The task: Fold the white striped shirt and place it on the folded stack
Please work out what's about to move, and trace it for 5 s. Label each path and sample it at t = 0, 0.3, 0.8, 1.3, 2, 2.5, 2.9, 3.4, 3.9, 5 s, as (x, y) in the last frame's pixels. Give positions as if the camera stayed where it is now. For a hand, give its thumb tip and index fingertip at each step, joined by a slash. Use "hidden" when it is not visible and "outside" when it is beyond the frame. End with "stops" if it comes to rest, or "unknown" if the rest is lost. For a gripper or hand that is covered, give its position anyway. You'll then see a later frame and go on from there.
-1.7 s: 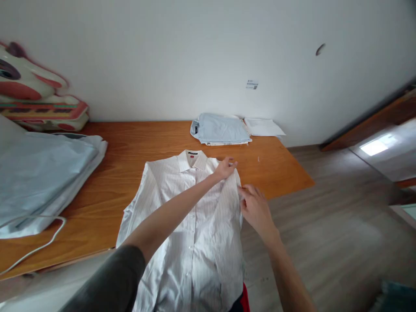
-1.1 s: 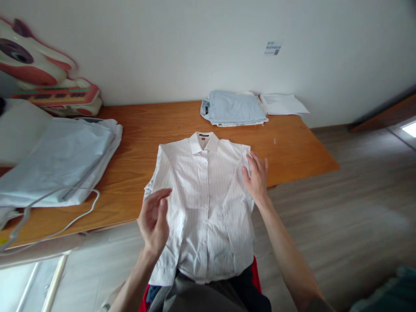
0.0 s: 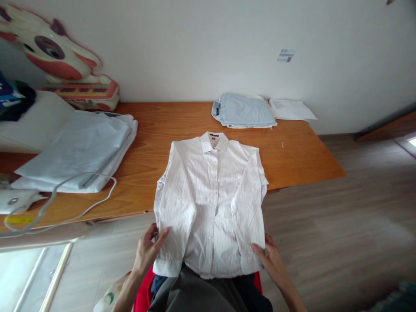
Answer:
left hand: (168, 229)/(164, 233) (167, 230)/(162, 236) (164, 244)/(168, 244) (163, 251)/(164, 248) (159, 244)/(152, 235) (192, 165)/(188, 152) (185, 165)/(177, 152) (179, 153)/(168, 143) (178, 152)/(164, 142) (191, 155)/(182, 141)
right hand: (255, 246)/(253, 244) (251, 247)/(248, 253) (257, 247)/(252, 244) (264, 256)/(259, 247) (261, 234)/(268, 221) (248, 167)/(254, 155) (241, 161)/(247, 150) (234, 153)/(238, 143) (231, 150)/(237, 140) (223, 156)/(225, 140)

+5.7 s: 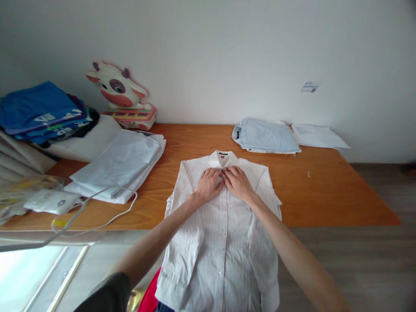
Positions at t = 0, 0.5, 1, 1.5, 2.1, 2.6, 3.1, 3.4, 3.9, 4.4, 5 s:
white striped shirt: (224, 231) (224, 231) (224, 235) (223, 229) (224, 227) (223, 233) (223, 234) (224, 234) (223, 233) (224, 232) (225, 213)
left hand: (224, 181)/(225, 176) (229, 203)/(229, 184) (235, 237)/(236, 214) (174, 265)/(161, 253) (172, 281)/(168, 287) (166, 291)/(159, 307) (162, 299)/(158, 311) (149, 289)/(152, 271) (154, 280)/(164, 272) (171, 289)/(180, 290) (168, 239)/(164, 245)
right hand: (226, 178)/(222, 173) (228, 177)/(224, 168) (228, 178)/(224, 168) (261, 211)/(262, 201) (279, 294)/(272, 285) (279, 302)/(278, 304) (285, 305)/(286, 279) outside/(284, 302) (298, 308)/(277, 296) (288, 288)/(277, 280) (288, 241)/(286, 235)

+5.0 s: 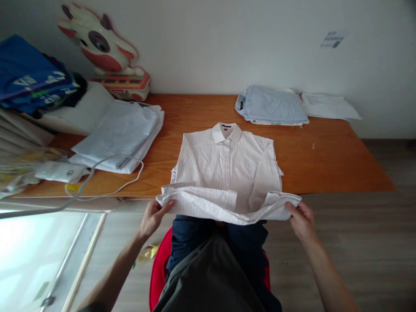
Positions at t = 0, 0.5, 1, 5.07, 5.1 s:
white striped shirt: (228, 179) (228, 171) (226, 172) (234, 206) (234, 206)
left hand: (175, 202)/(171, 207) (180, 174)/(176, 178) (177, 179)/(177, 174) (213, 292)/(215, 275) (213, 292)/(215, 275)
right hand: (286, 203)/(285, 199) (275, 177)/(273, 177) (275, 179)/(273, 178) (218, 152)/(215, 137) (218, 152)/(215, 137)

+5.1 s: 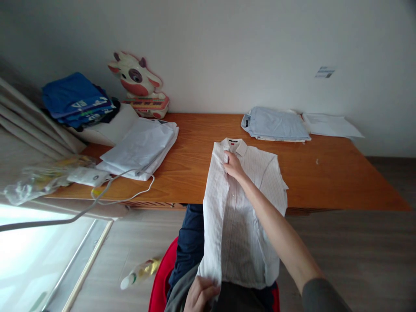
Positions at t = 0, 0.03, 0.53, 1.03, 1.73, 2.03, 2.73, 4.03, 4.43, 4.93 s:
left hand: (219, 305)/(221, 288) (219, 305)/(221, 288) (227, 290)/(232, 276) (210, 274)/(218, 273) (219, 278)/(225, 269) (219, 282)/(224, 270) (206, 208)/(214, 199) (217, 150)/(215, 141) (216, 151)/(221, 145) (214, 207)/(215, 189)

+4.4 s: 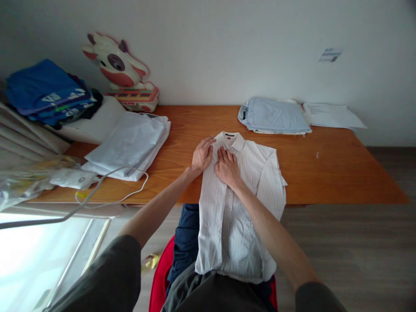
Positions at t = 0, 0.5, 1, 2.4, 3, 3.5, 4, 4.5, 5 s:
left hand: (211, 147)/(216, 140) (210, 207)/(211, 189) (209, 224)/(210, 229) (210, 263)/(208, 268) (207, 271)/(200, 277) unknown
right hand: (218, 162)/(219, 149) (219, 162)/(219, 150) (219, 162)/(219, 150) (219, 162)/(219, 150) (218, 162)/(219, 150) (218, 162)/(219, 150) (218, 162)/(220, 149) (219, 161)/(220, 149) (256, 191)/(251, 178)

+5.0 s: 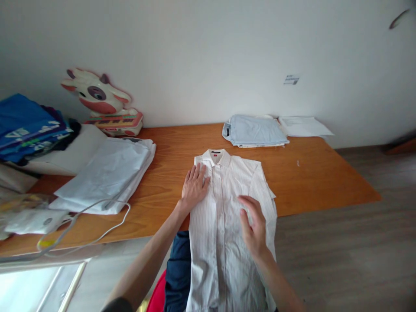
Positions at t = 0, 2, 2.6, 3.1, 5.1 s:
white striped shirt: (229, 230) (222, 232) (219, 231) (224, 240) (219, 234)
left hand: (208, 179)/(206, 167) (231, 187)/(230, 171) (234, 203)/(242, 196) (250, 200)/(250, 184) unknown
right hand: (244, 210)/(239, 196) outside/(233, 300) (243, 309)/(237, 290) (252, 308)/(245, 296) (268, 309)/(248, 299)

